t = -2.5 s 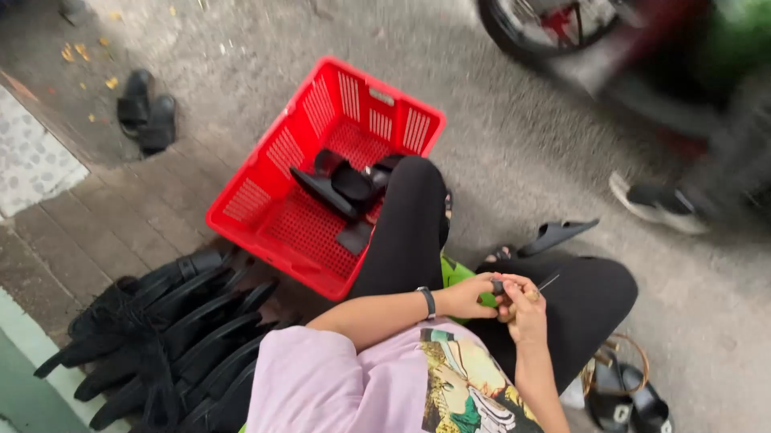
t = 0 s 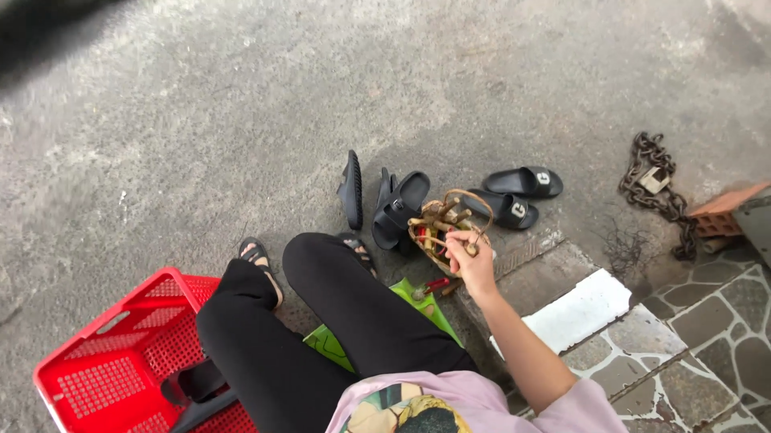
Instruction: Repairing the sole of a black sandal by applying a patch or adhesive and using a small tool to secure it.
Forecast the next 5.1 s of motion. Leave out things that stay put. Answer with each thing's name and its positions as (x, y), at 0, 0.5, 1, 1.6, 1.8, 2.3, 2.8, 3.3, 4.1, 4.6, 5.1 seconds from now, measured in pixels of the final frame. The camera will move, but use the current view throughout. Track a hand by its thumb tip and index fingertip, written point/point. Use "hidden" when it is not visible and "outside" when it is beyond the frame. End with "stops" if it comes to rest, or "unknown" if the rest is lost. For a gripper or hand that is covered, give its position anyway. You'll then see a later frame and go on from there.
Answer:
black sandal with ridged sole: (352, 190) (352, 190) (354, 186) (326, 167) (404, 284) (312, 341) (312, 319) (312, 329) (318, 323) (314, 315) (318, 329)
wooden-handled stitching awl: (465, 247) (382, 211) (343, 215) (382, 235) (411, 251) (285, 345) (332, 368) (367, 376) (356, 378) (364, 377) (369, 376)
right hand: (449, 242)/(448, 236) (370, 216)/(369, 211) (343, 222)/(348, 218) (376, 236)/(367, 180) (406, 254)/(385, 231) (288, 317)/(262, 320) (327, 368)/(318, 323) (378, 387)/(355, 362) (373, 379)/(344, 375) (377, 383)/(371, 360) (320, 296)/(315, 297)

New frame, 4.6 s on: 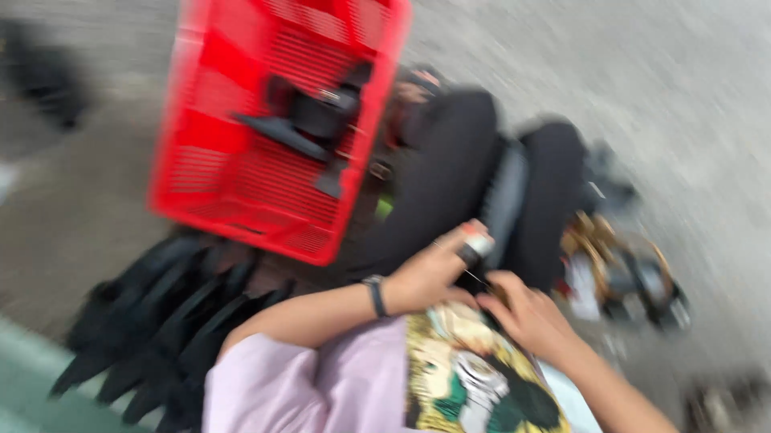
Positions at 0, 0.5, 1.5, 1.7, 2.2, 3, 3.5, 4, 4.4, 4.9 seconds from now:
black sandal with ridged sole: (506, 202) (492, 214) stops
wooden-handled stitching awl: (494, 290) (499, 295) (510, 305) (510, 305) (510, 305) (510, 305) (510, 305) (510, 305) (494, 293) (505, 297)
black thread: hidden hidden hidden hidden hidden hidden (464, 204) (518, 267) (460, 264) (460, 278)
left hand: (477, 304)/(486, 239) (381, 241)/(360, 249) (243, 252)/(234, 243) (273, 245)/(271, 244) (371, 168)/(371, 159) (528, 223)/(607, 177) (313, 155)/(305, 146) (493, 297)/(503, 290) (439, 261)/(446, 250) (457, 287)/(464, 262)
right hand: (484, 299)/(490, 278) (532, 198)/(523, 192) (517, 206)/(512, 201) (514, 203)/(509, 199) (508, 201)/(503, 196) (430, 273)/(414, 240) (579, 289)/(562, 273) (535, 264)/(519, 270) (488, 300)/(492, 282) (508, 307)/(499, 283)

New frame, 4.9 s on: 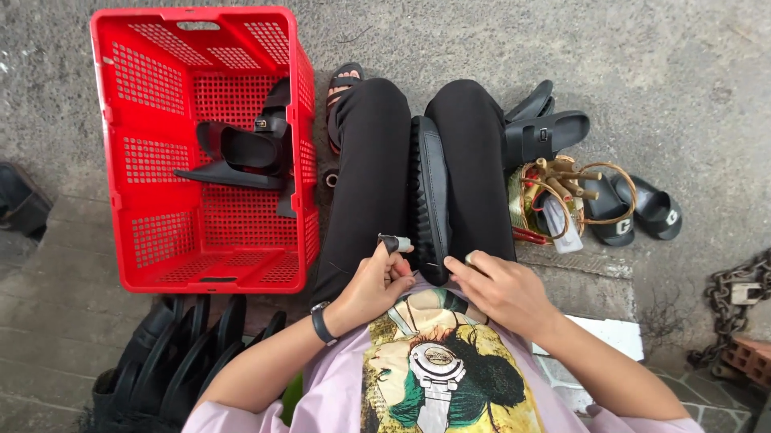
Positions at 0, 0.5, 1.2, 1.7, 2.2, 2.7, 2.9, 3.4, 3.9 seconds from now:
wooden-handled stitching awl: (460, 272) (463, 274) (468, 277) (463, 267) (455, 275) (449, 282) (447, 282) (444, 280) (459, 288)
black thread: (412, 267) hidden hidden hidden hidden (360, 269) (340, 279) (349, 281) hidden
left hand: (412, 277)/(411, 251) (367, 269)/(353, 266) (433, 281)/(418, 232) (434, 278)/(419, 219) (429, 279)/(417, 230) (415, 294)/(395, 288) (413, 292)/(419, 292) (417, 290)/(423, 283) (438, 285)/(420, 277)

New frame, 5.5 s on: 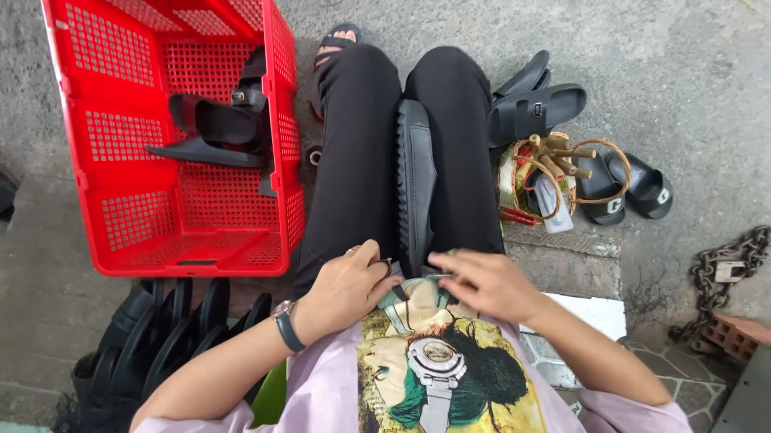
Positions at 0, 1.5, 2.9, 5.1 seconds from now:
black sandal with ridged sole: (414, 186) (412, 159) (418, 179) (418, 184)
black thread: (416, 267) (415, 218) hidden hidden
left hand: (398, 280)/(375, 281) (378, 162)/(390, 186) (418, 260)/(398, 239) (392, 149)/(423, 171)
right hand: (449, 278)/(437, 260) (440, 273)/(429, 263) (439, 271)/(425, 249) (436, 260)/(426, 259)

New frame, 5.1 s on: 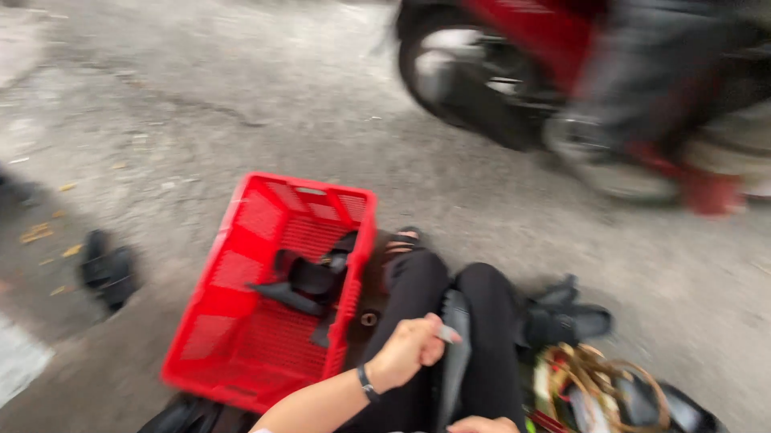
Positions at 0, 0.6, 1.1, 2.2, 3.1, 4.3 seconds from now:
black sandal with ridged sole: (453, 358) (453, 358) (448, 354) (447, 347) (450, 353) (445, 340)
wooden-handled stitching awl: hidden (507, 427) outside (455, 427) hidden outside
black thread: hidden (509, 398) (485, 405) (476, 401) (380, 397) (463, 396)
left hand: (438, 324)/(458, 347) (424, 399)/(426, 350) outside/(439, 376) (430, 421)/(438, 414) outside (428, 386)/(430, 405)
right hand: outside outside/(500, 408) outside/(451, 417) outside/(457, 421) (595, 432)/outside outside

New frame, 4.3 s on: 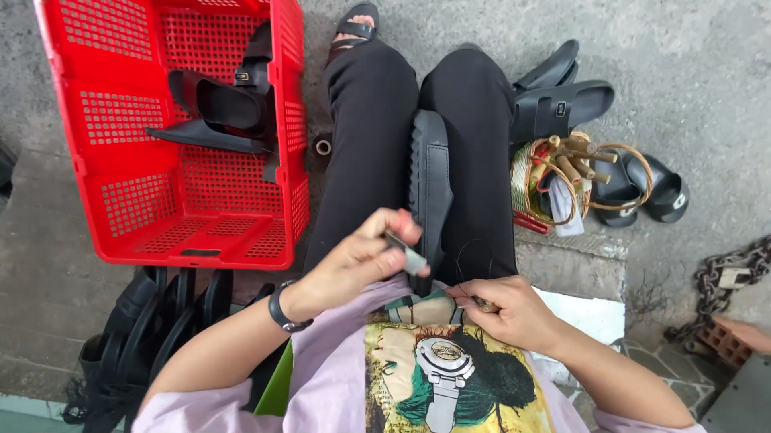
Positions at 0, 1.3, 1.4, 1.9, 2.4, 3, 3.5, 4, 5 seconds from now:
wooden-handled stitching awl: (481, 303) (440, 269) (437, 267) (449, 273) (484, 265) (477, 260) (480, 269) (482, 278) hidden
black thread: (458, 262) (445, 231) (445, 231) (412, 266) (447, 254) (445, 262) (463, 278) (354, 252) (472, 267)
left hand: (412, 262)/(417, 278) (432, 274)/(419, 222) (429, 277)/(404, 240) (411, 281)/(410, 264) (423, 297)/(414, 299) (430, 299)/(414, 296) (436, 292)/(414, 298) (424, 300)/(407, 305) (428, 300)/(392, 286)
right hand: (461, 302)/(451, 296) (456, 279)/(437, 258) (446, 278)/(440, 260) (459, 283)/(442, 266) (493, 264)/(483, 246) (472, 263)/(465, 243) (565, 295)/(548, 264) (484, 291)/(470, 271) (708, 229)/(693, 224)

